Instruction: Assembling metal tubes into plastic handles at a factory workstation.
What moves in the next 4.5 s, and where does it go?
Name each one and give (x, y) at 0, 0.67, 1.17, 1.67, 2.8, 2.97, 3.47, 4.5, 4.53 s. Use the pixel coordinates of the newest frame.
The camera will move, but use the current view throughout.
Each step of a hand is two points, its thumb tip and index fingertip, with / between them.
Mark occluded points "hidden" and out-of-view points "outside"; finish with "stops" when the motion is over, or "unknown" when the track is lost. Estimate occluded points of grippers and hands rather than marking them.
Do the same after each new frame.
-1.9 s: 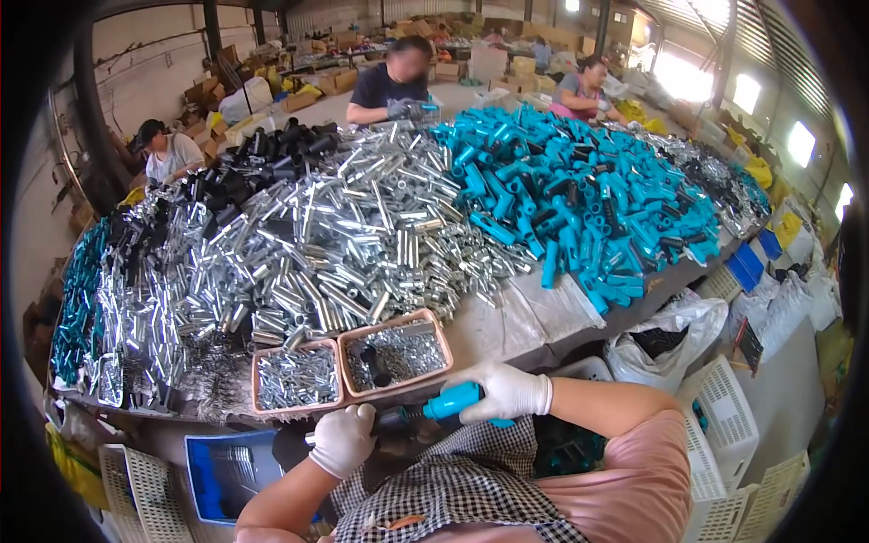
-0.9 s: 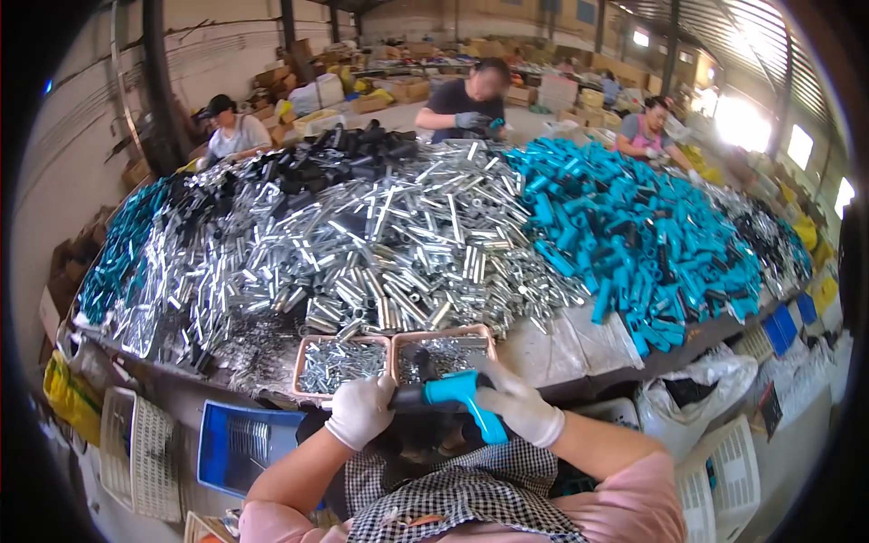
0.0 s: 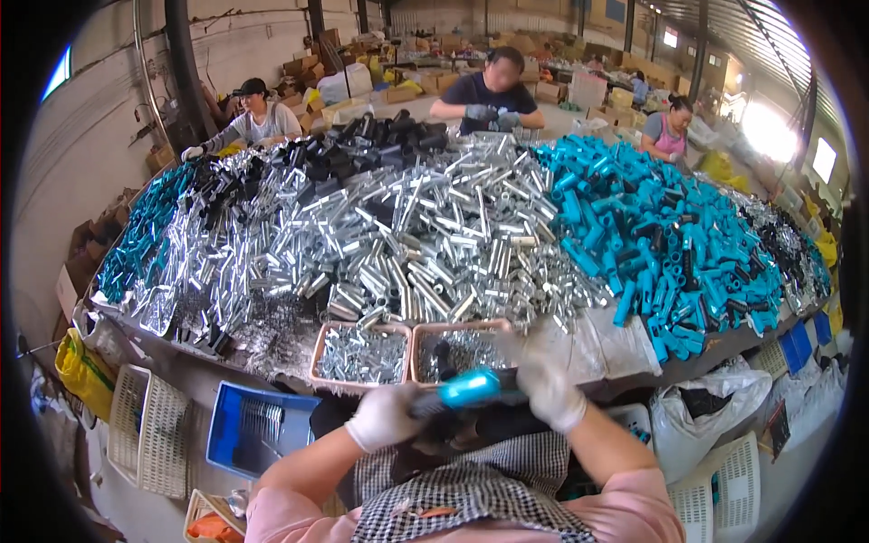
teal and black pistol-grip handle with metal tube: (445, 398) (440, 414) (464, 436) (420, 400) (434, 447) (430, 452) (398, 447) (406, 466) (406, 468)
left hand: (428, 420)/(416, 407) (428, 433)/(424, 419) (439, 470)/(441, 452) (409, 346)/(422, 341) (458, 448)/(459, 453) (458, 458)/(457, 449) (450, 456)/(433, 443) (444, 456)/(438, 469) (444, 456)/(439, 471)
right hand: (515, 374)/(499, 350) (485, 439)/(464, 400) (478, 430)/(445, 416) (424, 455)/(431, 397) (491, 445)/(479, 439) (485, 450)/(472, 442) (469, 453)/(462, 430) (471, 453)/(469, 438) (470, 453)/(467, 439)

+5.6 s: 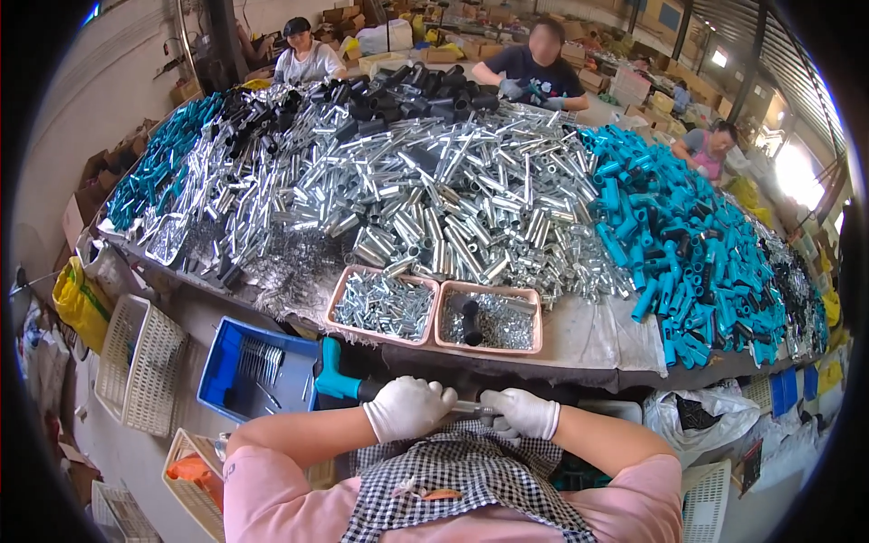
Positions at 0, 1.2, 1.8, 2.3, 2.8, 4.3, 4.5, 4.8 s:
teal and black pistol-grip handle with metal tube: (394, 395) (402, 409) (405, 410) (414, 405) (402, 396) (462, 406) (475, 410) (485, 425)
left hand: (449, 420)/(436, 402) (454, 428)/(442, 408) (456, 429)/(445, 410) (468, 425)/(457, 410) (461, 429)/(450, 412) (424, 391)/(440, 394) (465, 392)/(476, 392) (456, 358)/(466, 356)
right hand: (478, 402)/(483, 420) (488, 412)/(493, 415) (488, 417)/(494, 427) (494, 415)/(498, 405) (481, 408)/(497, 423) (477, 426)/(467, 412) (484, 416)/(481, 424) (478, 427)/(474, 423)

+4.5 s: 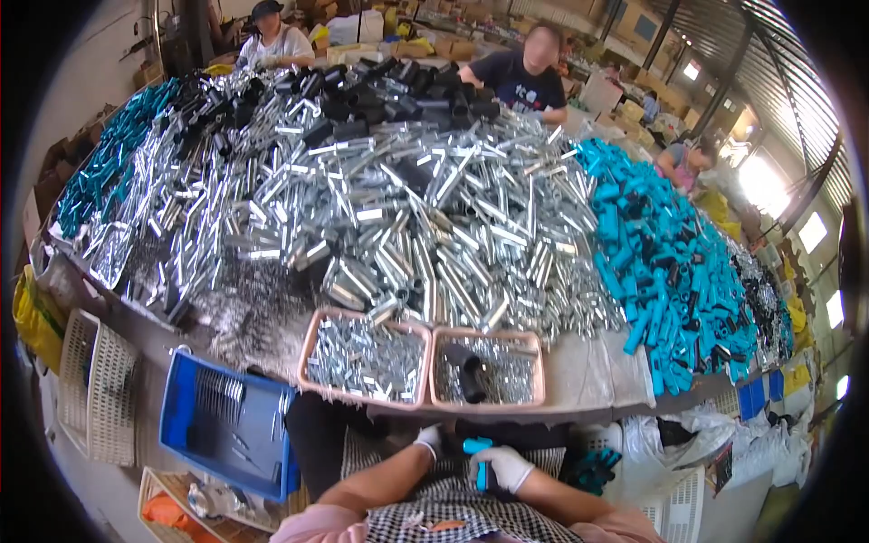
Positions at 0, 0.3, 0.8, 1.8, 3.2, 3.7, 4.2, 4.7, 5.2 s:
left hand: (450, 423)/(462, 422) (439, 386)/(449, 383) (434, 393)/(445, 391) (498, 412)/(509, 415) (480, 409)/(473, 414) (437, 449)/(435, 449) (409, 463)/(408, 462) (442, 451)/(441, 448) (439, 450)/(439, 448)
right hand: (479, 457)/(475, 464) (470, 463)/(465, 459) (461, 453)/(454, 454) (430, 440)/(432, 446) (432, 411)/(426, 421) (420, 425)/(418, 431) (417, 433)/(412, 440) (422, 424)/(416, 432) (416, 431)/(414, 436)

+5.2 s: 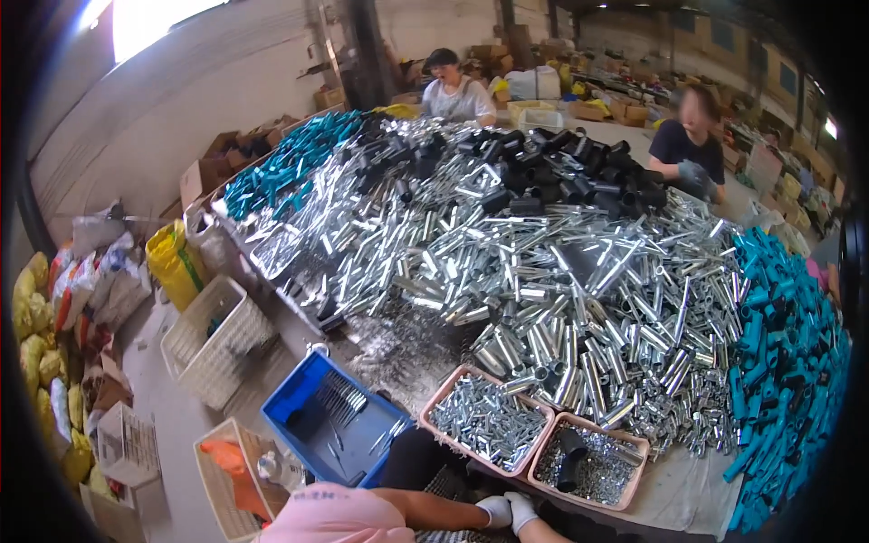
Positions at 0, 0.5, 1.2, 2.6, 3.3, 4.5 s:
teal and black pistol-grip handle with metal tube: hidden (501, 511) outside hidden hidden hidden
left hand: (509, 515)/(510, 514) (477, 506)/(493, 504) outside (576, 504)/(593, 487) (562, 509)/(577, 491) (561, 513)/(588, 494)
right hand: (499, 490)/(495, 495) outside/(513, 521) outside unknown

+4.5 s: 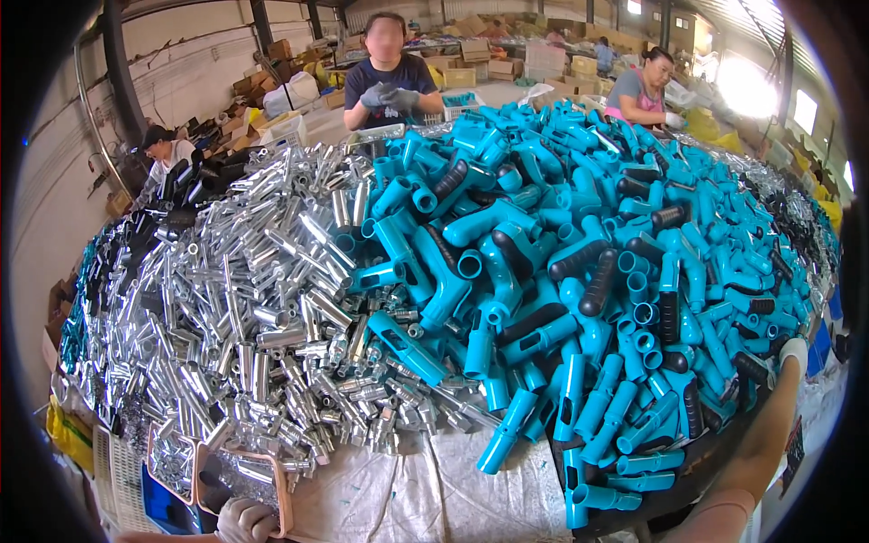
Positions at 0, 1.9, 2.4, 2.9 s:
teal and black pistol-grip handle with metal tube: (763, 361) (740, 276) (653, 204) (685, 139)
right hand: (797, 341)/(795, 349) (745, 295)/(755, 288) (666, 219)/(667, 218) (682, 207)/(698, 179)

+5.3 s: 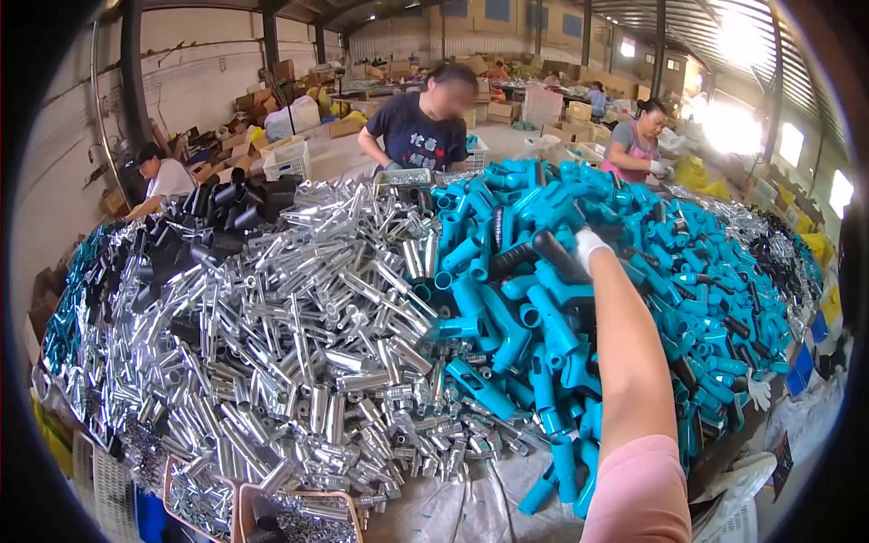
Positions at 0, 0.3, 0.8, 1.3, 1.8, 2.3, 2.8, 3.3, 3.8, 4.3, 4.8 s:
teal and black pistol-grip handle with metal tube: (576, 221) (548, 213) (587, 157) (818, 380) outside hidden outside hidden hidden hidden hidden
left hand: outside outside outside outside outside outside outside/(345, 542) outside/(330, 540) outside/(359, 539) outside outside
right hand: (571, 245)/(575, 244) (551, 239)/(558, 218) (610, 201)/(616, 172) (761, 378)/(765, 339) outside outside outside outside outside outside outside

